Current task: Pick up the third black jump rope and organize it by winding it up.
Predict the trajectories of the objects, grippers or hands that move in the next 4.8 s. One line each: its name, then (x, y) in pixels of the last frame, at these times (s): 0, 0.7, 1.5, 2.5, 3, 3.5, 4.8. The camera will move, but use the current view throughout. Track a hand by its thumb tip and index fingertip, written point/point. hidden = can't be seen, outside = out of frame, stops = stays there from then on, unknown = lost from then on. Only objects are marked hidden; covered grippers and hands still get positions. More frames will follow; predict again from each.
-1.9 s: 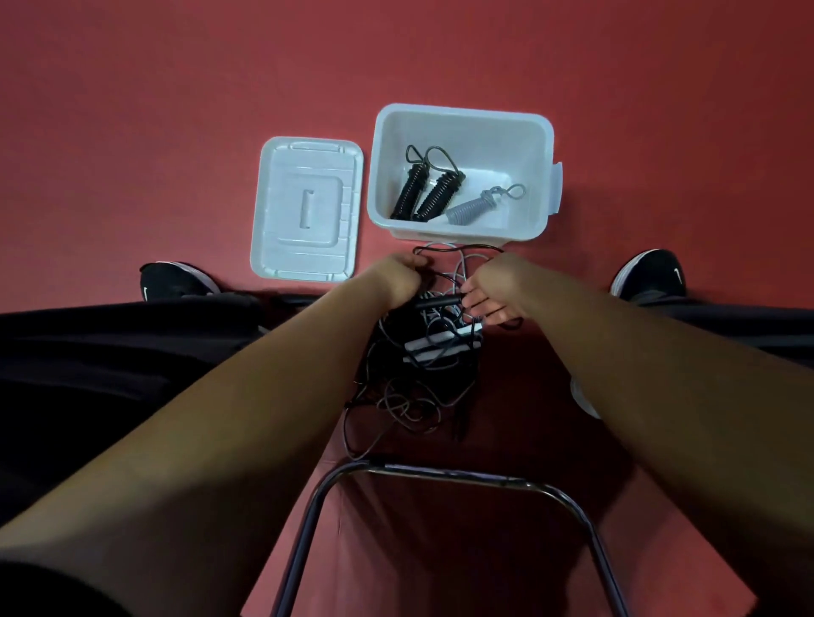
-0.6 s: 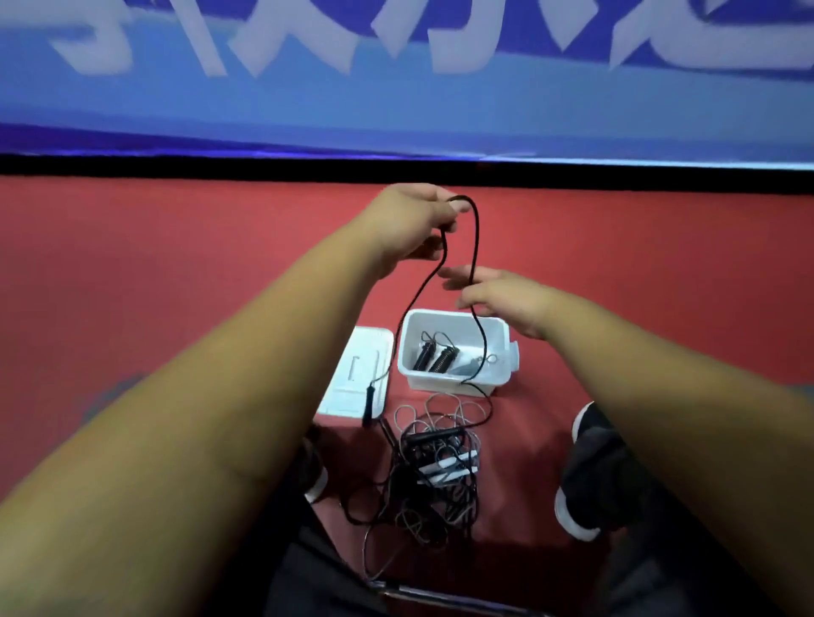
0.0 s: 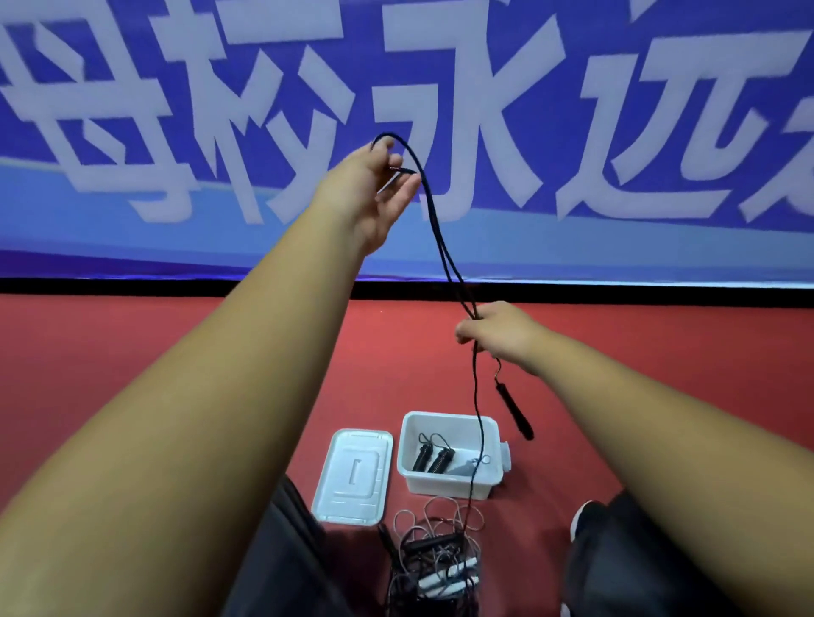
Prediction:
black jump rope: (458, 282) (417, 357) (438, 415) (435, 382) (428, 382) (452, 375) (440, 382)
left hand: (390, 151)/(399, 149) (388, 338)/(425, 324) (423, 374)/(427, 378) (401, 347)/(410, 364) (386, 331)/(394, 343) (423, 396)/(433, 397) (396, 341)/(406, 341)
right hand: (462, 331)/(461, 341) (456, 241)/(436, 260) (481, 326)/(461, 380) (436, 377)/(436, 389) (429, 396)/(422, 401) (452, 368)/(446, 373) (432, 394)/(427, 399)

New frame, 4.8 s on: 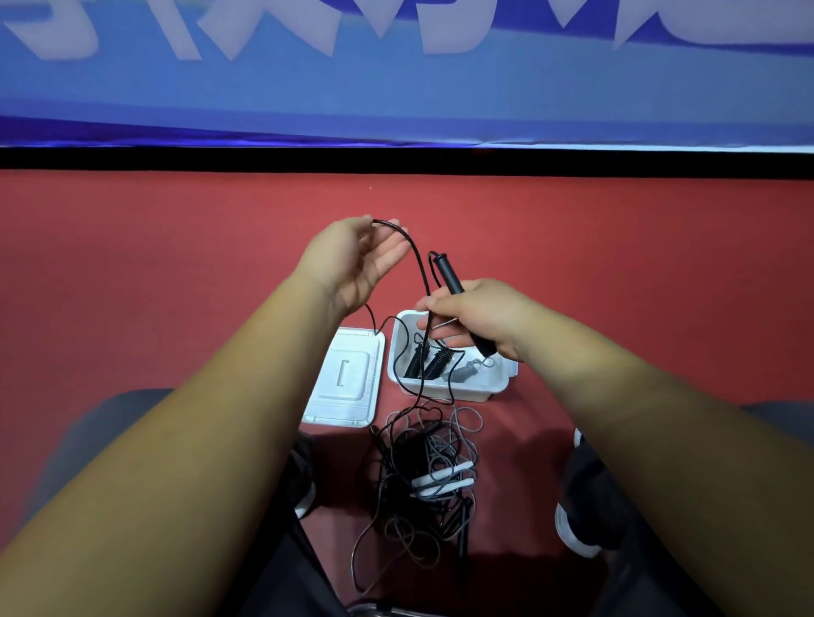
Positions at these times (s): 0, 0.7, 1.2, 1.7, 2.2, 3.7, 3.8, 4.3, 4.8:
black jump rope: (439, 286) (470, 296) (448, 293) (469, 290) (472, 301) (460, 279) (477, 309) (478, 295) (456, 332)
left hand: (375, 227)/(390, 227) (426, 301)/(436, 314) (376, 229)/(395, 238) (435, 330)/(451, 327) (429, 289)/(436, 302) (339, 268)/(345, 263) (348, 282)/(355, 282) (436, 354)/(464, 349) (448, 282)/(443, 287)
right hand: (427, 302)/(420, 308) (491, 242)/(474, 248) (441, 299)/(432, 306) (482, 231)/(476, 230) (485, 253)/(474, 258) (510, 301)/(496, 297) (495, 294)/(485, 290) (489, 265)/(478, 263) (481, 315)/(458, 309)

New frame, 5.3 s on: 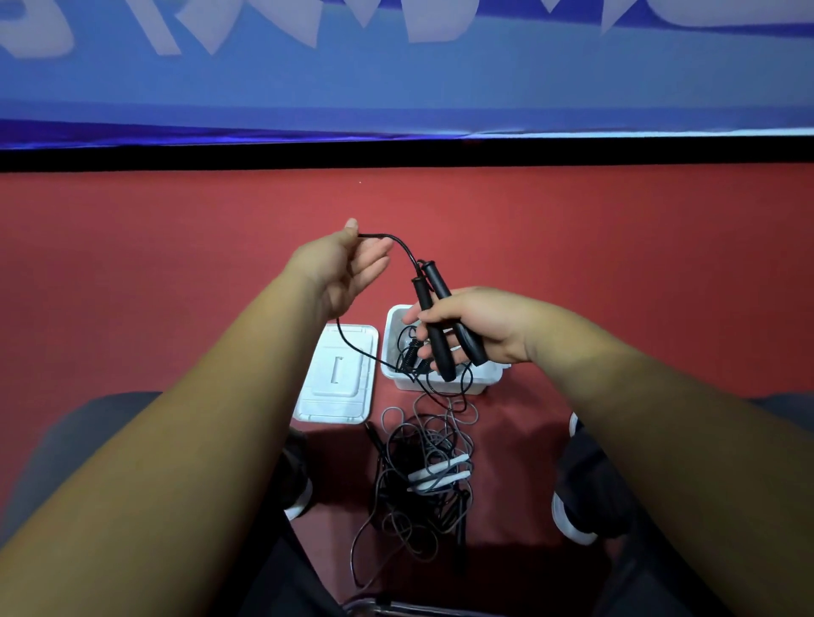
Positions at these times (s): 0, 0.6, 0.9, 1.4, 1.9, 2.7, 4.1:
black jump rope: (439, 318) (446, 315) (445, 301) (437, 264) (440, 264) (445, 264) (440, 273)
left hand: (356, 226)/(368, 232) (407, 278)/(435, 249) (408, 259)/(430, 254) (404, 243)/(424, 241) (411, 254)/(409, 256) (414, 249)/(417, 243) (414, 216)/(417, 232)
right hand: (423, 320)/(405, 325) (413, 315)/(407, 325) (410, 306)/(419, 310) (443, 297)/(455, 283) (444, 286)/(452, 285) (429, 281)/(427, 288) (409, 302)/(402, 297)

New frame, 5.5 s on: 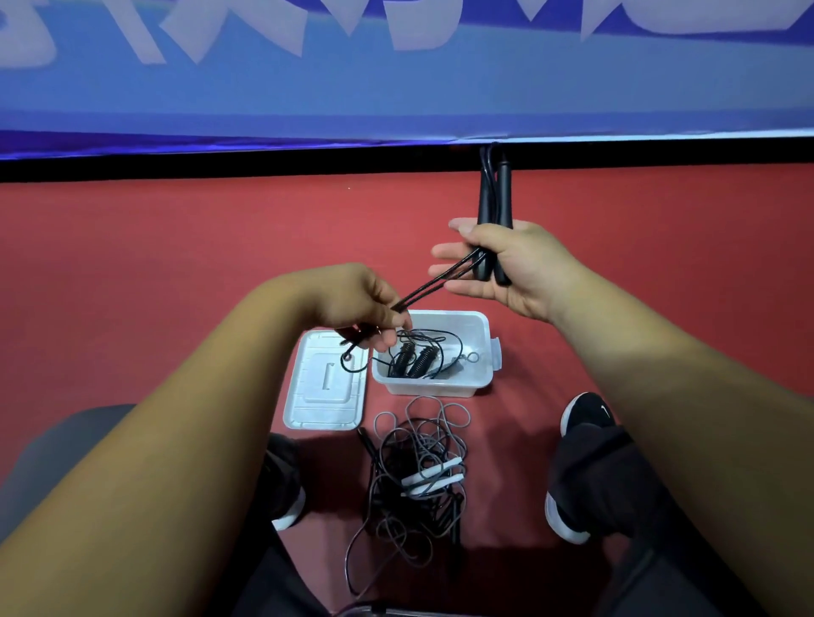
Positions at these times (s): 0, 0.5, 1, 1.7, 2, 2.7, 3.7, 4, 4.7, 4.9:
black jump rope: (490, 229) (442, 260) (414, 344) (440, 327) (457, 276) (462, 255) (426, 273) stops
left hand: (399, 320)/(408, 325) (381, 276)/(384, 283) (399, 280)/(417, 263) (398, 299)/(409, 288) (385, 319)/(395, 304) (410, 244)/(416, 259) (399, 265)/(402, 274) (399, 254)/(393, 251) (403, 253)/(399, 237) (411, 247)/(424, 232)
right hand: (460, 232)/(451, 232) (423, 287)/(412, 303) (431, 399)/(387, 387) (445, 365)/(447, 367) (446, 313)/(450, 306) (445, 289)/(446, 276) (433, 315)/(427, 299) (415, 313)/(410, 300) (422, 315)/(415, 304) (423, 320)/(417, 308)

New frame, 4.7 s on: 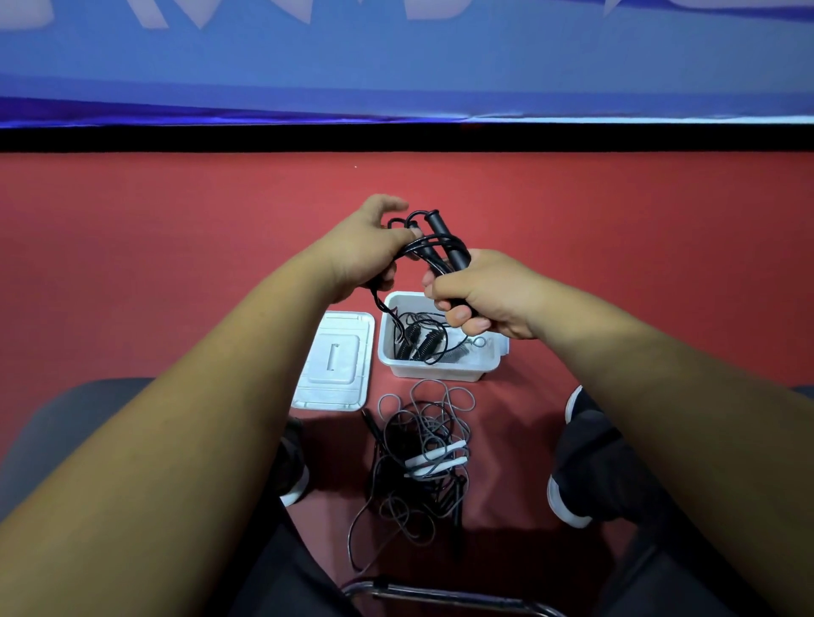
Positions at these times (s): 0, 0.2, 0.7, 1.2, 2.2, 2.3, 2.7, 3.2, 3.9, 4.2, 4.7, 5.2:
black jump rope: (439, 254) (441, 255) (439, 257) (450, 246) (453, 242) (456, 239) (442, 249) (430, 284) (435, 324) (451, 300) (454, 249) (479, 217)
left hand: (417, 231)/(414, 214) (427, 223)/(441, 209) (415, 228)/(421, 234) (397, 184)/(416, 227) (442, 276)/(440, 298) (432, 278)/(430, 300) (410, 306)/(417, 323) (421, 288)/(445, 293) (418, 284)/(429, 272) (408, 284)/(430, 278) (414, 278)/(407, 284) (432, 233)/(435, 222)
right hand: (435, 296)/(429, 284) (437, 300)/(431, 288) (422, 295)/(424, 286) (443, 285)/(439, 275) (443, 232)/(452, 257) (443, 243)/(455, 254) (438, 272)/(449, 274) (451, 326)/(412, 332) (448, 358)/(446, 361) (459, 330)/(452, 327) (456, 209)/(436, 267) (482, 196)/(460, 230)

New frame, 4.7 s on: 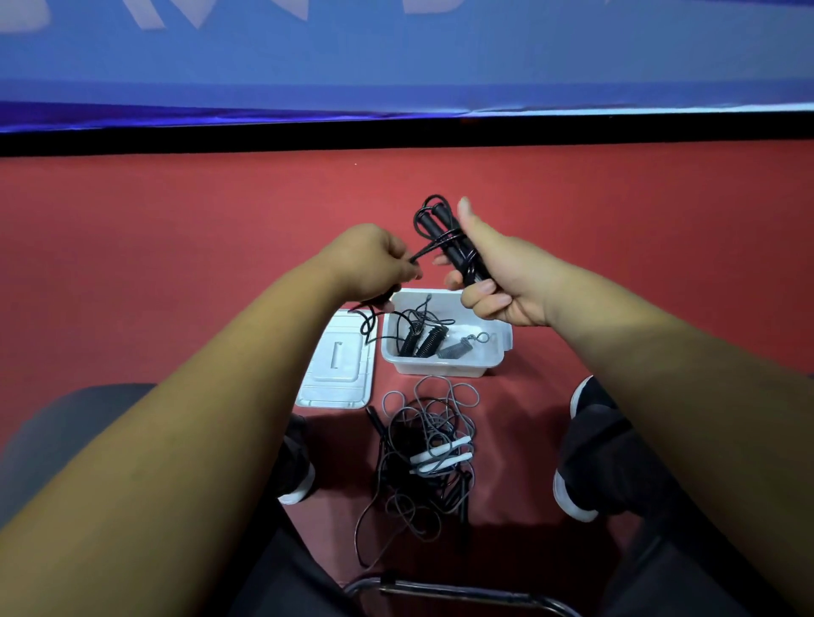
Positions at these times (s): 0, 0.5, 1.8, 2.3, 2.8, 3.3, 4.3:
black jump rope: (455, 244) (480, 211) (450, 235) (431, 285) (431, 320) (446, 299) (453, 234)
left hand: (416, 275)/(408, 280) (433, 228)/(436, 217) (405, 263)/(408, 274) (402, 266)/(424, 259) (426, 282)/(434, 273) (410, 304)/(424, 291) (414, 275)/(421, 265)
right hand: (457, 204)/(438, 263) (483, 190)/(462, 225) (448, 245)/(456, 253) (447, 313)/(417, 335) (445, 347)/(442, 350) (458, 321)/(461, 321) (457, 196)/(448, 246)

